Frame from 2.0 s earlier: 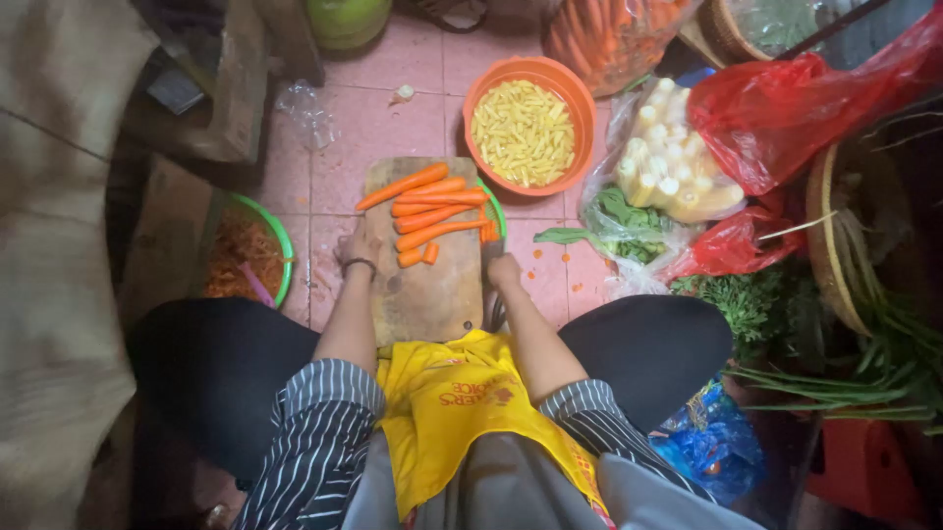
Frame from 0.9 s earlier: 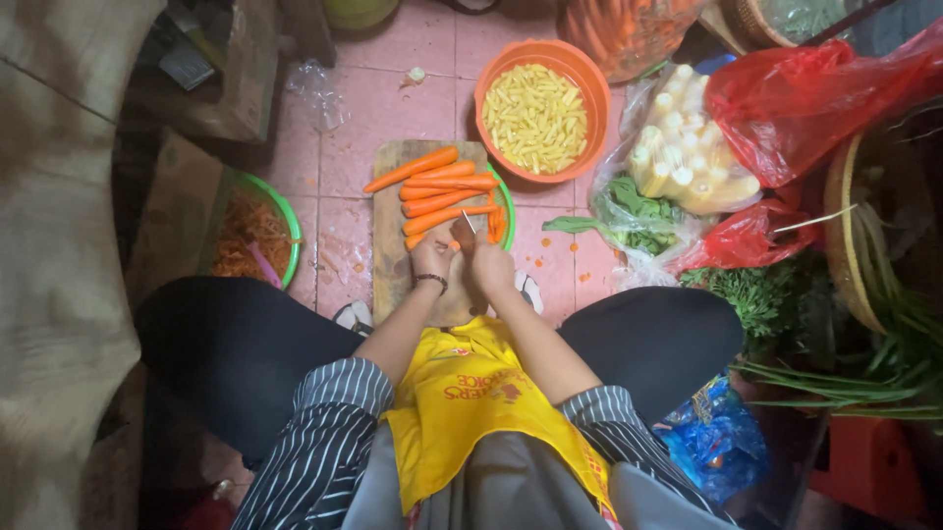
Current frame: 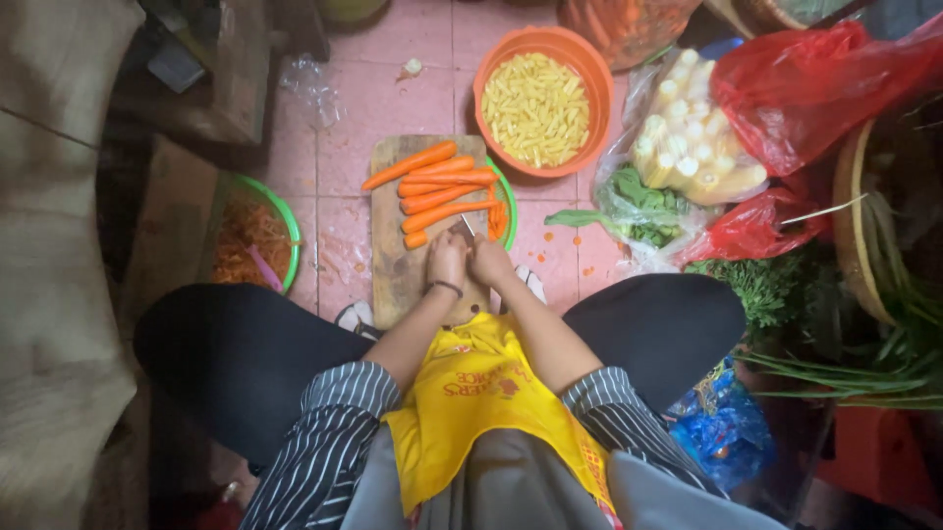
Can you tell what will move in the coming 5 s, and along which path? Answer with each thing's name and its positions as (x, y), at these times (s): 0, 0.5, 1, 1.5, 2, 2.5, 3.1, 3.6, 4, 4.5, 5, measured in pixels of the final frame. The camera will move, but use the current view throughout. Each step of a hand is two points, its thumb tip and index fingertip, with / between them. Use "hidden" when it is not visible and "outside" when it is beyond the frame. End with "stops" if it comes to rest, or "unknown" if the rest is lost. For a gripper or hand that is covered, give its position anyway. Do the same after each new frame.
kitchen knife: (466, 230) (460, 232) (458, 224) (456, 218) (452, 220) (456, 221) (455, 238) (460, 220) (449, 219) stops
short carrot piece: (463, 243) (451, 244) (453, 233) (453, 232) (450, 233) (449, 234) (438, 225) (442, 232) (445, 230) (449, 233) (464, 213)
left hand: (460, 248)/(459, 247) (448, 247)/(448, 241) (444, 229)/(452, 237) (448, 233)/(451, 229) (442, 232)/(443, 232) (447, 230)/(442, 230) (434, 222)/(422, 215) (441, 234)/(437, 224) (443, 230)/(442, 228) (440, 231)/(441, 226) (443, 222)/(445, 224)
right hand: (469, 249)/(478, 242) (471, 251)/(474, 243) (470, 242)/(471, 228) (467, 234)/(469, 232) (462, 235)/(468, 232) (464, 233)/(473, 230) (464, 253)/(470, 241) (459, 225)/(469, 226) (449, 230)/(460, 224) (457, 225)/(467, 221) (453, 225)/(457, 222)

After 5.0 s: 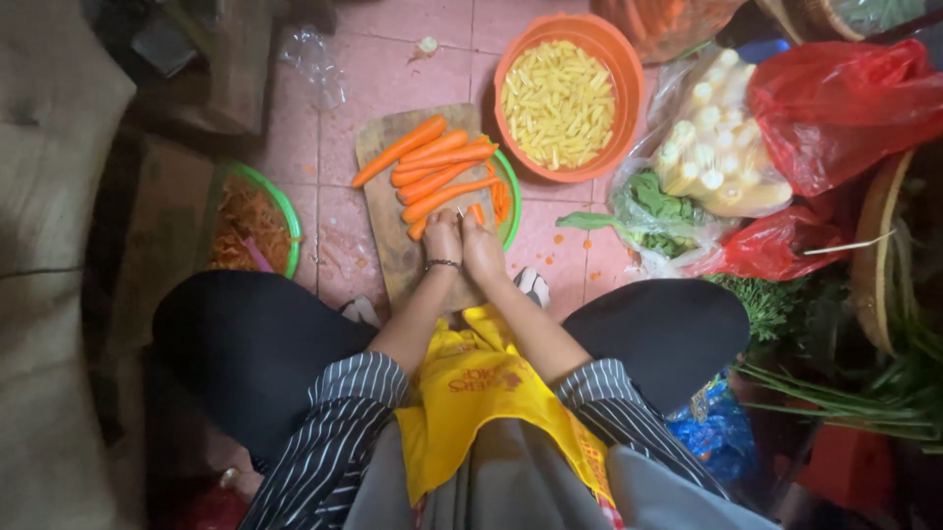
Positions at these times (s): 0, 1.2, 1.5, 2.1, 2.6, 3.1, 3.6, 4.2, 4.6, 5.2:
kitchen knife: (461, 218) (504, 215) (463, 241) (449, 232) (454, 233) (448, 236) (458, 232) (454, 226) (449, 227) (495, 229)
short carrot piece: (474, 213) (496, 200) hidden hidden hidden hidden hidden hidden hidden hidden
thick carrot piece: (417, 228) (446, 245) (447, 241) (444, 232) (447, 239) (445, 238) (446, 241) (447, 239) (450, 231) (481, 216)
left hand: (454, 222)/(455, 224) (449, 244)/(445, 230) (449, 237)/(440, 231) (450, 232)/(445, 229) (448, 232)/(442, 230) (449, 233)/(444, 235) (447, 244)/(440, 234) (433, 224)/(439, 237) (440, 232)/(439, 233) (463, 229)/(471, 222)
right hand: (465, 229)/(469, 225) (500, 230)/(507, 227) (468, 250)/(476, 243) (458, 245)/(462, 237) (470, 250)/(472, 242) (459, 248)/(463, 238) (464, 247)/(474, 243) (466, 238)/(466, 234) (456, 242)/(462, 233) (497, 243)/(507, 239)

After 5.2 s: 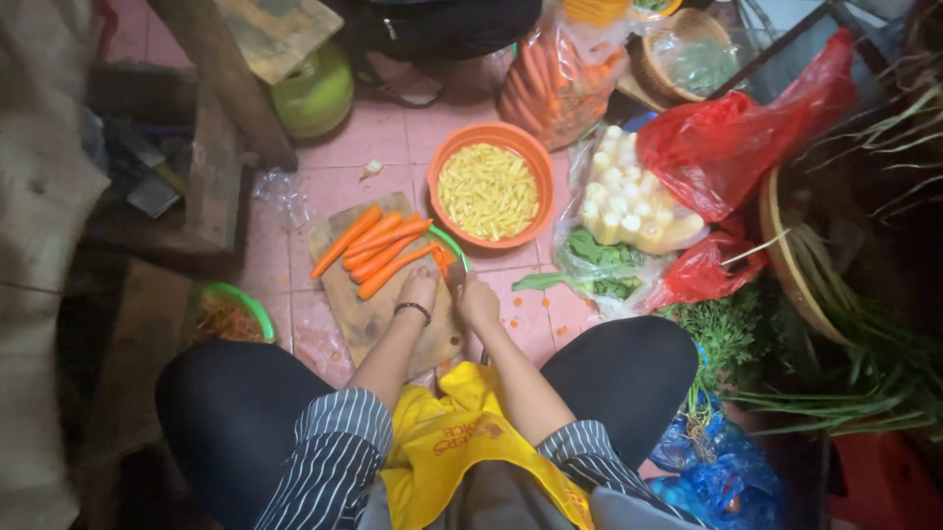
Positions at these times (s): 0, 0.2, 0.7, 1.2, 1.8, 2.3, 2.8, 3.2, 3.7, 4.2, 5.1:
kitchen knife: (457, 274) (457, 278) (437, 253) (426, 257) (420, 257) (414, 262) (419, 269) (417, 270) (414, 273) (417, 283) (481, 245)
thick carrot piece: (439, 262) (431, 269) (417, 276) (419, 268) (421, 272) (417, 272) (419, 279) (416, 280) (418, 284) (438, 275) hidden
left hand: (431, 281)/(438, 274) (429, 280)/(434, 274) (425, 293)/(415, 272) (419, 274)/(414, 265) (422, 273)/(419, 269) (416, 270)/(416, 268) (413, 280)/(411, 275) (413, 282)/(410, 277) (413, 282)/(415, 282) (386, 272)/(391, 275) (347, 281)/(337, 267)
right hand: (460, 286)/(469, 282) (460, 290)/(469, 287) (438, 263)/(447, 256) (433, 267)/(438, 263) (427, 268)/(433, 264) (421, 267)/(428, 262) (421, 268)/(424, 263) (425, 280)/(431, 270) (422, 282)/(428, 280) (426, 293)/(431, 282) (477, 257)/(487, 256)

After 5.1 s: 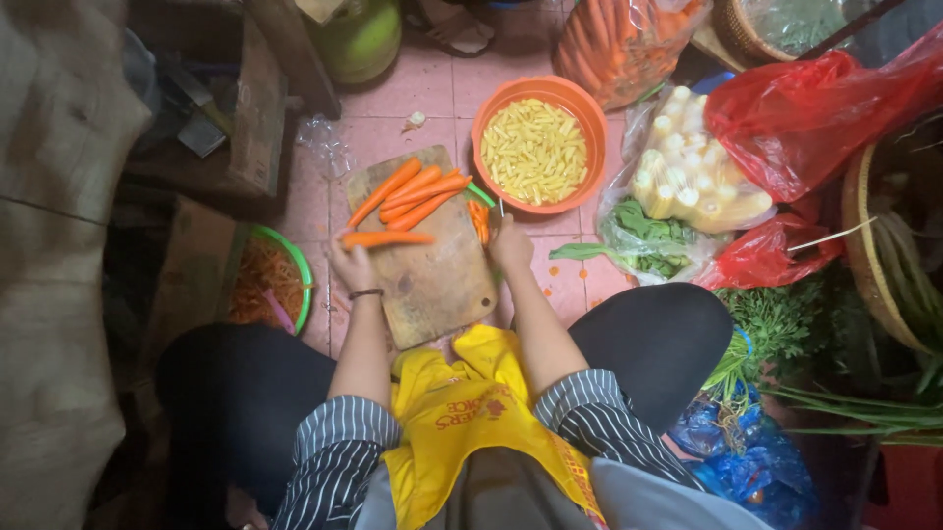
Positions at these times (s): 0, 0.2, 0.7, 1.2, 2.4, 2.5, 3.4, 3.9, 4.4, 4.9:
kitchen knife: (500, 213) (508, 217) (510, 216) (448, 247) (512, 223) (492, 232) (468, 251) (464, 253) (443, 284) (488, 273)
wooden cutting board: (421, 246) (424, 246) (400, 250) (385, 255) (430, 256) stops
long curved peeled carrot: (386, 238) (367, 296) (341, 296) (327, 297) (386, 283) (395, 284) (422, 281) (423, 286) (415, 209) (428, 233)
left hand: (362, 242)/(352, 227) (354, 251)/(351, 252) (362, 280)/(344, 281) (346, 284)/(329, 281) (400, 283)/(375, 278) (409, 281)/(380, 277) (458, 276)/(462, 262) (457, 278)/(462, 265) (411, 233)/(402, 205) (402, 249)/(388, 236)
right hand: (494, 225)/(505, 226) (504, 220)/(510, 232) (515, 226)/(514, 227) (450, 258)/(456, 258) (509, 242)/(512, 244) (496, 245)/(499, 240) (478, 267)/(483, 260) (468, 267)/(471, 258) (447, 285)/(451, 284) (496, 296)/(501, 278)

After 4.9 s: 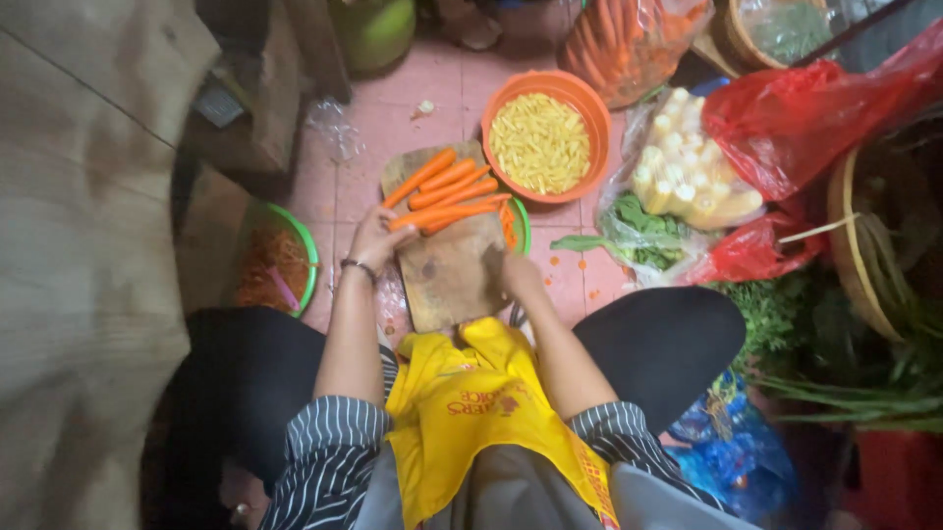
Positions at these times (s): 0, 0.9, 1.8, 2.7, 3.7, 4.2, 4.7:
kitchen knife: (494, 258) (487, 228) (468, 233) (465, 227) (447, 237) (447, 238) (480, 237)
long curved peeled carrot: (436, 215) (452, 248) (449, 251) (454, 245) (443, 246) stops
left hand: (411, 229)/(397, 216) (428, 272)/(420, 257) (432, 279)/(420, 257) (435, 268)/(434, 255) (438, 267)/(437, 244) (442, 269)/(441, 247) (441, 260)/(427, 247)
right hand: (501, 281)/(507, 263) (487, 242)/(494, 240) (467, 244)/(476, 243) (473, 239)/(470, 231) (462, 252)/(458, 243) (455, 246)/(455, 243) (484, 241)/(493, 235)

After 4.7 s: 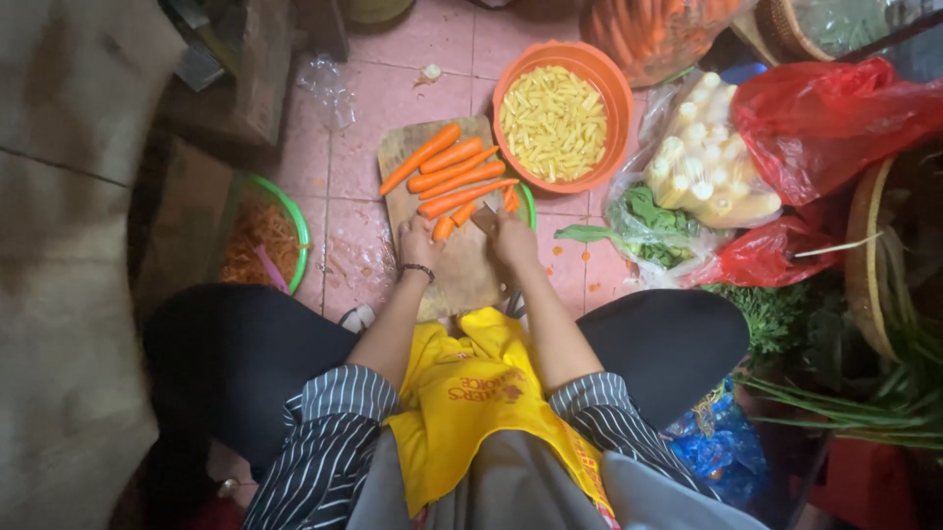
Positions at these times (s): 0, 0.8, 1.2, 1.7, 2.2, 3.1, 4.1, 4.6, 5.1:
kitchen knife: (485, 219) (465, 229) (453, 236) (476, 237) (468, 233) (479, 233) (478, 222) (500, 225) (468, 235)
left hand: (441, 239)/(427, 225) (449, 252)/(449, 240) (450, 245)/(450, 242) (453, 231)/(457, 237) (456, 245)/(458, 237) (462, 244)/(461, 235) (456, 229)/(457, 226) (471, 226)/(473, 216) (451, 217)/(449, 206)
right hand: (489, 223)/(498, 218) (468, 240)/(476, 241) (466, 251)/(465, 242) (473, 248)/(485, 245) (475, 248)/(483, 242) (477, 242)/(487, 239) (479, 232)/(489, 225) (500, 223)/(512, 221) (466, 237)/(483, 206)

